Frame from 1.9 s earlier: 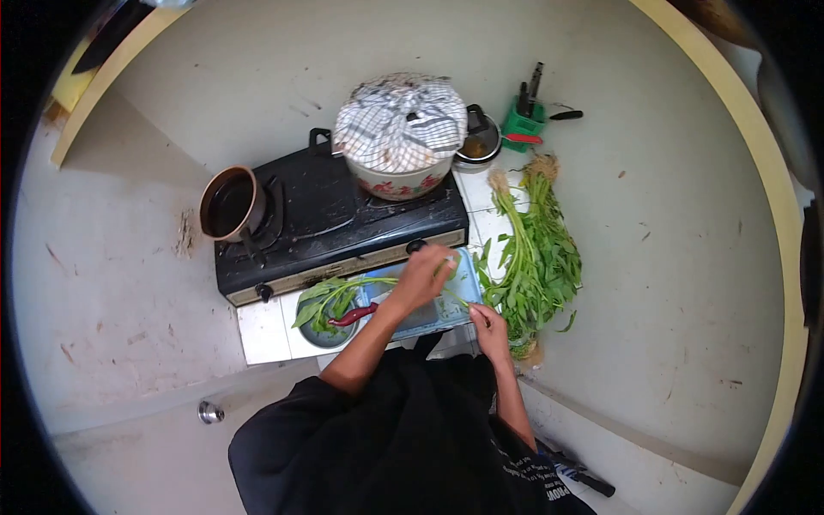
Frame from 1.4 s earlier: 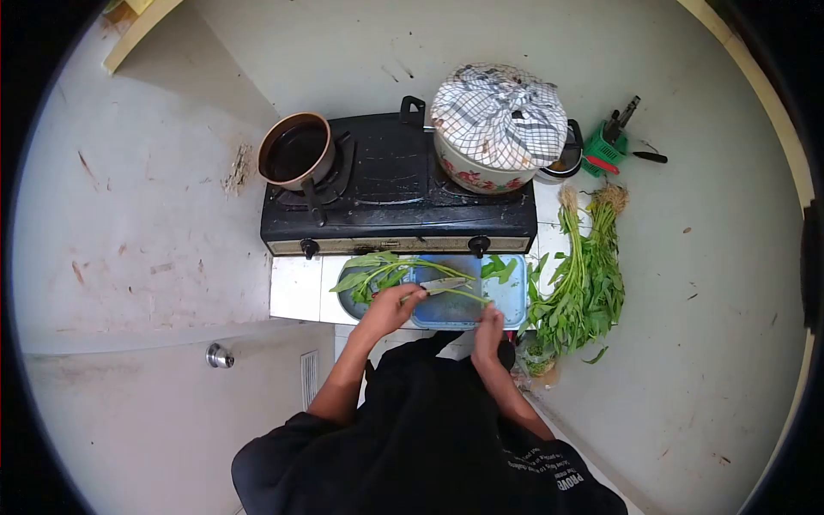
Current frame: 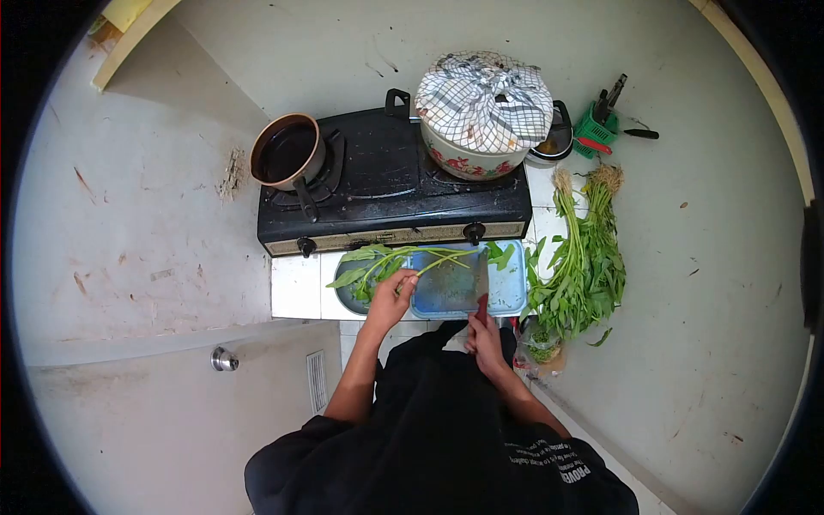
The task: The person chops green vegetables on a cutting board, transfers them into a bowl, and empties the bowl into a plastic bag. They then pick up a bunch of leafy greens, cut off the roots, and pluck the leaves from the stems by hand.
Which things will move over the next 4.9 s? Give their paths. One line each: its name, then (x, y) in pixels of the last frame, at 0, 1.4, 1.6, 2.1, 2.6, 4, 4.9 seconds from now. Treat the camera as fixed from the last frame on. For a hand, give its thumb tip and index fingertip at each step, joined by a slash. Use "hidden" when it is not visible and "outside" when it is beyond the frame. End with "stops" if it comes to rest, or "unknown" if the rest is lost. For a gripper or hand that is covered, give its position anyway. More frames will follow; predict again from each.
red-handled kitchen knife: (483, 294) (468, 316) (467, 315) (466, 309) (486, 303) (454, 317) (462, 307)
thin water spinach stem: (440, 261) (461, 288) (460, 288) (461, 288) (469, 286) (463, 275) (461, 272)
left hand: (414, 280)/(415, 276) (428, 304)/(438, 292) (428, 304)/(438, 292) (426, 304)/(437, 293) (453, 289)/(452, 279) (428, 283)/(431, 280) (434, 289)/(439, 279)
right hand: (471, 317)/(471, 318) (471, 338)/(478, 341) (470, 338)/(477, 340) (470, 334)/(477, 336) (481, 325)/(486, 325) (459, 338)/(468, 338) (466, 329)/(473, 327)

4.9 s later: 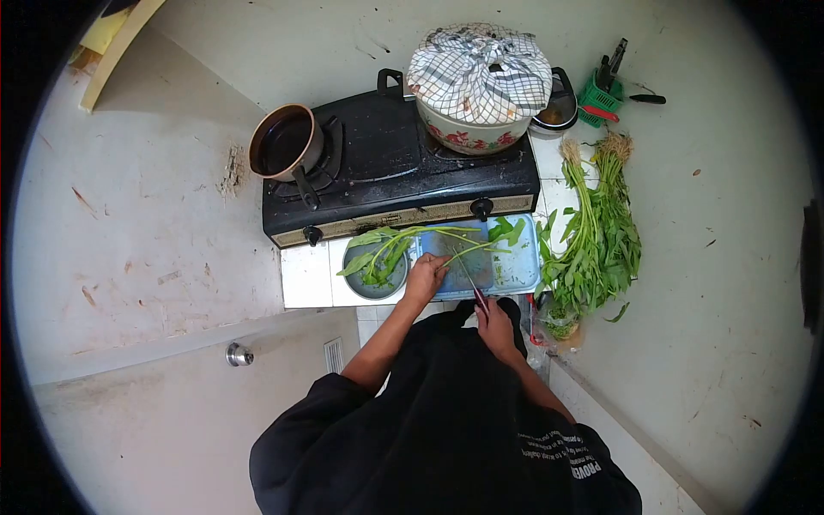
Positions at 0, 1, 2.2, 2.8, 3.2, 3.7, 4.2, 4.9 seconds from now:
red-handled kitchen knife: (474, 286) (497, 290) (538, 306) (545, 300) (549, 300) (536, 293) (529, 293) (470, 275)
thin water spinach stem: (471, 250) (488, 240) (510, 241) (530, 264) (518, 270) stops
water spinach stalk with few leaves: (418, 230) (418, 230) (418, 230) (418, 230) (418, 230) (417, 233) (450, 225) (389, 162)
leafy water spinach stalk: (399, 239) (399, 239) (399, 239) (399, 239) (399, 239) (399, 239) (413, 243) (412, 203)
left hand: (443, 269)/(448, 259) (467, 245)/(467, 241) (503, 248)/(504, 244) (523, 262)/(520, 258) (469, 237)/(468, 237) (451, 240)/(453, 232) (456, 230)/(456, 225) (389, 166)/(395, 160)
right hand: (478, 308)/(486, 307) (493, 311)/(498, 309) (526, 325)/(527, 323) (531, 317)/(533, 319) (534, 320)/(536, 318) (525, 312)/(528, 311) (519, 316)/(521, 315) (478, 298)/(486, 292)

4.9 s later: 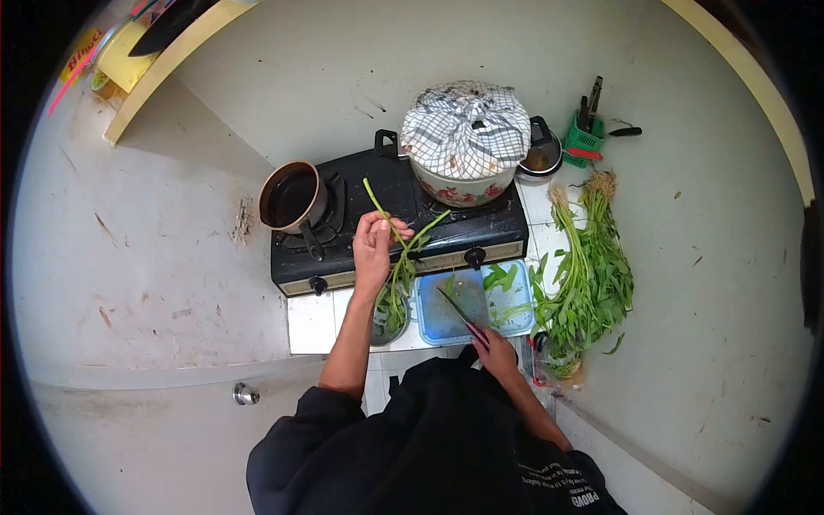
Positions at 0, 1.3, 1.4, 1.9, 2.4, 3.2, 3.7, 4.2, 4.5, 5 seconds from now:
red-handled kitchen knife: (465, 319) (462, 315) (458, 310) (455, 305) (461, 310) stops
water spinach stalk with few leaves: (386, 218) (478, 260) (473, 247) (435, 231) (436, 233) (438, 235) (423, 230) (442, 233) (444, 233) (437, 239)
leafy water spinach stalk: (404, 254) (400, 271) stops
left hand: (385, 221)/(390, 216) (490, 259)/(486, 258) (477, 249)/(478, 253) (432, 222)/(439, 226) unknown
right hand: (474, 341)/(481, 335) (466, 333)/(474, 322) (463, 329)/(470, 319) (466, 320)/(473, 308) (486, 278)/(481, 276) (478, 282)/(478, 278) (502, 287)/(502, 283) (502, 273)/(502, 261) (484, 282)/(472, 278) (481, 291)/(475, 288)

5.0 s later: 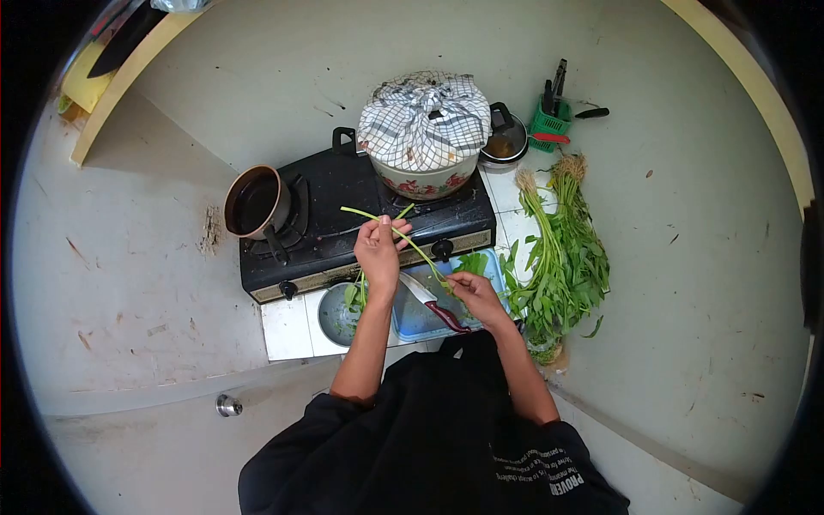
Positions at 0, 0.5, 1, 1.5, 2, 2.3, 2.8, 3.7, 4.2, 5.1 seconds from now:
red-handled kitchen knife: (431, 304) (431, 304) (427, 303) (444, 321) (469, 356) (442, 353) (435, 347) (430, 348) (431, 343) (437, 344)
water spinach stalk with few leaves: (400, 234) (385, 236) (378, 256) (393, 300) (430, 316) stops
left hand: (386, 217)/(389, 220) (367, 221)/(373, 225) (362, 252)/(364, 255) (372, 307)/(374, 304) (417, 326)/(414, 323) (420, 323)/(417, 322) (405, 330)/(401, 330) stops
right hand: (449, 284)/(443, 281) (480, 267)/(482, 258) (432, 326)/(441, 310) (446, 329)/(451, 321) (469, 372)/(466, 375) (446, 366)/(447, 368) (438, 362)/(441, 363) (435, 363)/(437, 366) (437, 357)/(440, 358) (442, 356)/(444, 356)

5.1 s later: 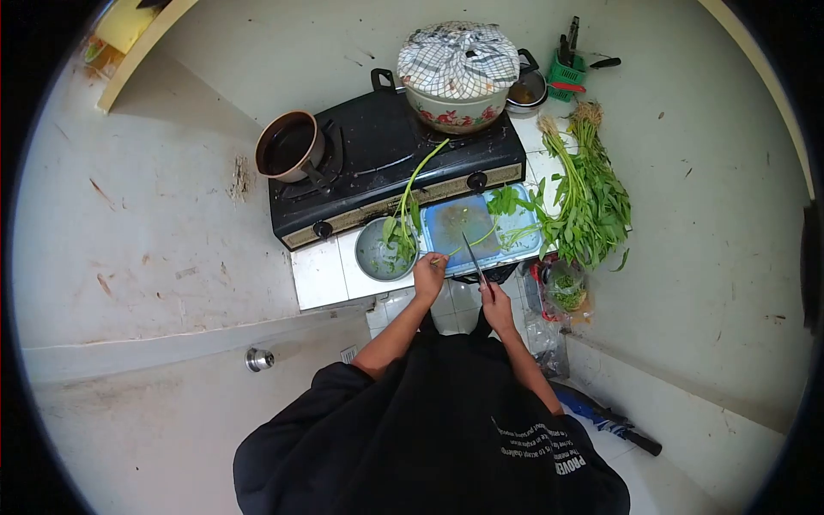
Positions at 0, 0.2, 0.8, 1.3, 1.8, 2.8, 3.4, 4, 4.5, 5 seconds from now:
red-handled kitchen knife: (479, 270) (494, 269) (531, 275) (542, 272) (522, 272) hidden hidden hidden (465, 229) (465, 229)
water spinach stalk with few leaves: (463, 248) (462, 235) (486, 227) (504, 234) (517, 243) (517, 243) hidden hidden hidden hidden
leafy water spinach stalk: (407, 192) (407, 192) (407, 192) (407, 192) (406, 190) (422, 190) (464, 196) (485, 228) (544, 214) (557, 205)
left hand: (446, 257)/(441, 257) (454, 243)/(450, 243) (487, 235)/(481, 234) (512, 217)/(504, 205) (412, 190)/(403, 182) (423, 166)/(420, 163) (463, 181)/(466, 177) (471, 226)/(472, 232) (500, 205)/(499, 203) (508, 175)/(505, 168)
right hand: (483, 285)/(483, 287) (495, 287)/(491, 292) (531, 292)/(526, 296) (543, 288)/(538, 292) (525, 288)/(522, 291) (460, 243)/(459, 232) (462, 196)/(457, 190) (483, 226)/(481, 223) (546, 210)/(541, 208) (561, 200)/(557, 199)

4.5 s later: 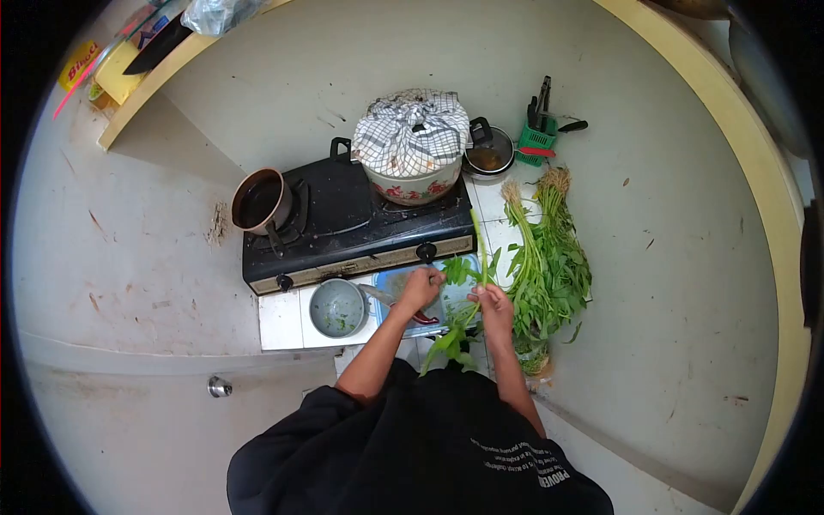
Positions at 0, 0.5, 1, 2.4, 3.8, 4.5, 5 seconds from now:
leafy water spinach stalk: (480, 291) (496, 282) (498, 275) (526, 276) (535, 277) (530, 278) (545, 273)
left hand: (441, 278)/(441, 276) (445, 251)/(445, 244) (483, 301)/(478, 299) (455, 262)/(454, 259) (438, 254)/(435, 248) (492, 303)/(490, 296) (470, 322)/(465, 326)
right hand: (480, 288)/(477, 285) (498, 278)/(496, 276) (495, 273)/(500, 272) (526, 268)/(522, 266) (536, 269)/(537, 267) (542, 265)/(540, 270) (557, 263)/(556, 265)

